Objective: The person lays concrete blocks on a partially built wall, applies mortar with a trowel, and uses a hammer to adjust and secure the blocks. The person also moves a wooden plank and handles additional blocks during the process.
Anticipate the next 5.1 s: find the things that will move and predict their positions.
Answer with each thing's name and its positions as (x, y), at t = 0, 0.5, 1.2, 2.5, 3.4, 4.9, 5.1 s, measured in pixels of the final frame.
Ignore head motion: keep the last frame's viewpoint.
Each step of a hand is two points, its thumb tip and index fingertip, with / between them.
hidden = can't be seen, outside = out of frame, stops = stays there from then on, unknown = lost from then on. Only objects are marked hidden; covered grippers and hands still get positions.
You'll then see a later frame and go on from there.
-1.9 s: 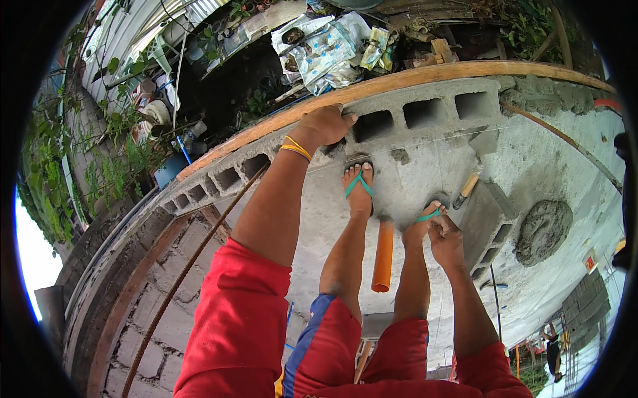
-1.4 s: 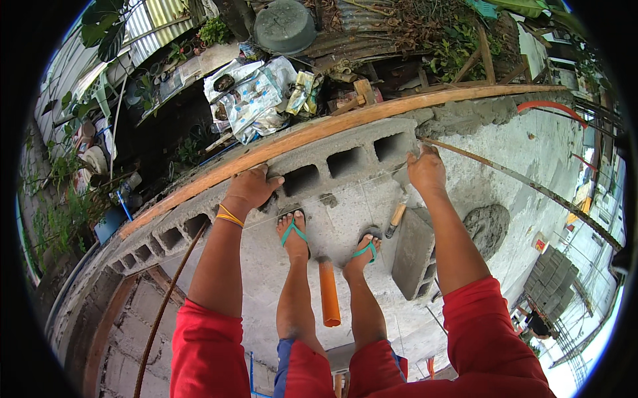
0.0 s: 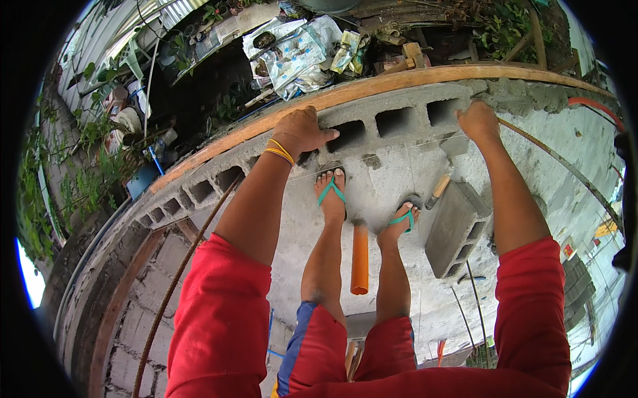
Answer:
gray hollow concrete block: (394, 119) (394, 121) (389, 120) (396, 122) (430, 106) stops
wooden-handled trowel: (448, 172) (448, 172) (448, 172) (448, 172) (448, 172) (506, 256) (494, 232)
left hand: (335, 135)/(306, 121) (328, 133)/(315, 126) (330, 133)/(311, 125) (363, 166)/(351, 128) (394, 295)/(399, 276) (487, 277)/(485, 266) (489, 275)/(485, 263)
right hand: (460, 110)/(471, 110) (459, 109)/(471, 107) (457, 109)/(468, 107) (398, 303)/(413, 296) (426, 207)/(443, 201) (502, 247)/(498, 252) (487, 230)/(485, 233)

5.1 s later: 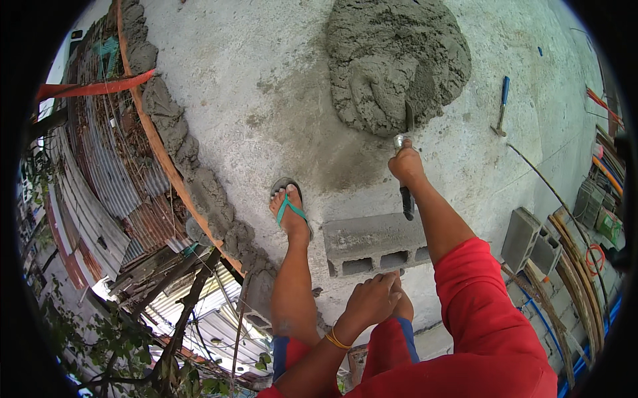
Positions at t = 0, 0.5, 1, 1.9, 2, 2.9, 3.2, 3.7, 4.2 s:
wooden-handled trowel: (403, 141) (382, 128) (385, 159) (278, 267) (277, 258) (245, 191) (241, 182) (219, 167) (232, 190)
left hand: (395, 296)/(391, 278) (396, 312)/(389, 293) (418, 294)/(413, 278) (442, 277)/(442, 260) (442, 273)/(441, 253) (401, 263)/(401, 240) (408, 258)/(398, 235) (403, 248)/(390, 224) (405, 244)/(393, 221)
right hand: (396, 158)/(409, 144) (367, 138)/(371, 141) (382, 176)/(388, 171) (297, 277)/(294, 254) (297, 263)/(290, 241) (258, 194)/(253, 178) (255, 187)/(251, 171) (228, 165)/(222, 154) (244, 187)/(241, 175)

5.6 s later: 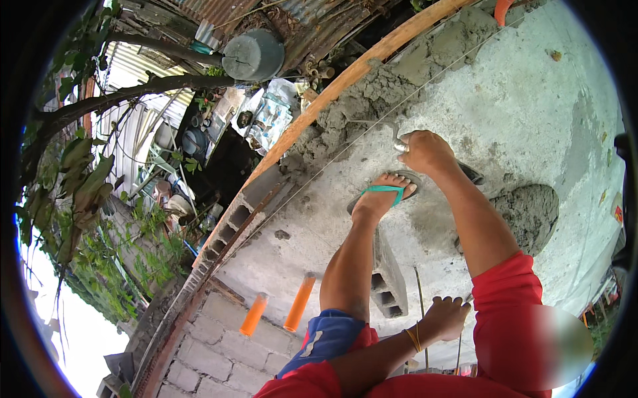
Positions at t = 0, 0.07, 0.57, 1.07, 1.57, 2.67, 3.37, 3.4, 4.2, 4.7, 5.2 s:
wooden-handled trowel: (400, 145) (403, 144) (417, 106) (383, 121) (348, 151) (470, 246) (477, 219) (479, 221) (410, 109) (417, 133) (420, 159)
left hand: (458, 325)/(457, 314) (458, 325)/(458, 313) (457, 320)/(463, 307) (466, 320)/(464, 306) (462, 319)/(467, 306) (377, 333)/(381, 321) (365, 335)/(368, 318) (367, 335)/(370, 319) (414, 335)/(413, 323) (422, 338)/(421, 326) (419, 340)/(419, 328)
right hand: (403, 164)/(409, 152) (406, 157)/(412, 144) (420, 124)/(428, 102) (392, 133)/(392, 131) (360, 170)/(356, 153) (471, 245)/(461, 245) (479, 212)/(469, 215) (481, 213)/(471, 216) (408, 103)/(397, 113) (431, 132)/(403, 137) (433, 154)/(409, 165)

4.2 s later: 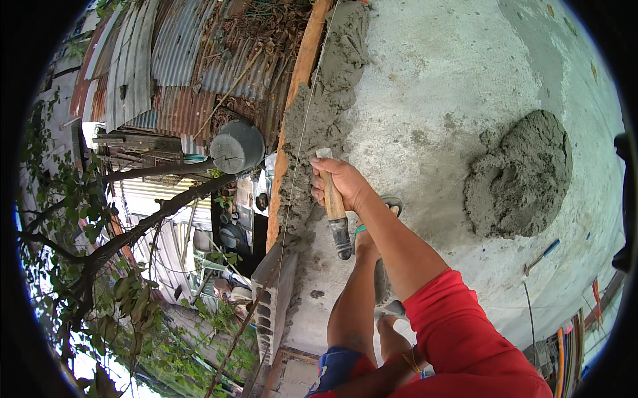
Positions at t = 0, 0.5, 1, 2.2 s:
wooden-handled trowel: (324, 159) (335, 180) (361, 195) (429, 206)
left hand: (452, 348)/(450, 336) (461, 348)/(459, 336) (458, 352)/(457, 338) (440, 352)/(438, 337)
right hand: (317, 157)/(317, 169) (346, 170)/(326, 191) (370, 183)/(356, 205) (417, 203)/(420, 208)

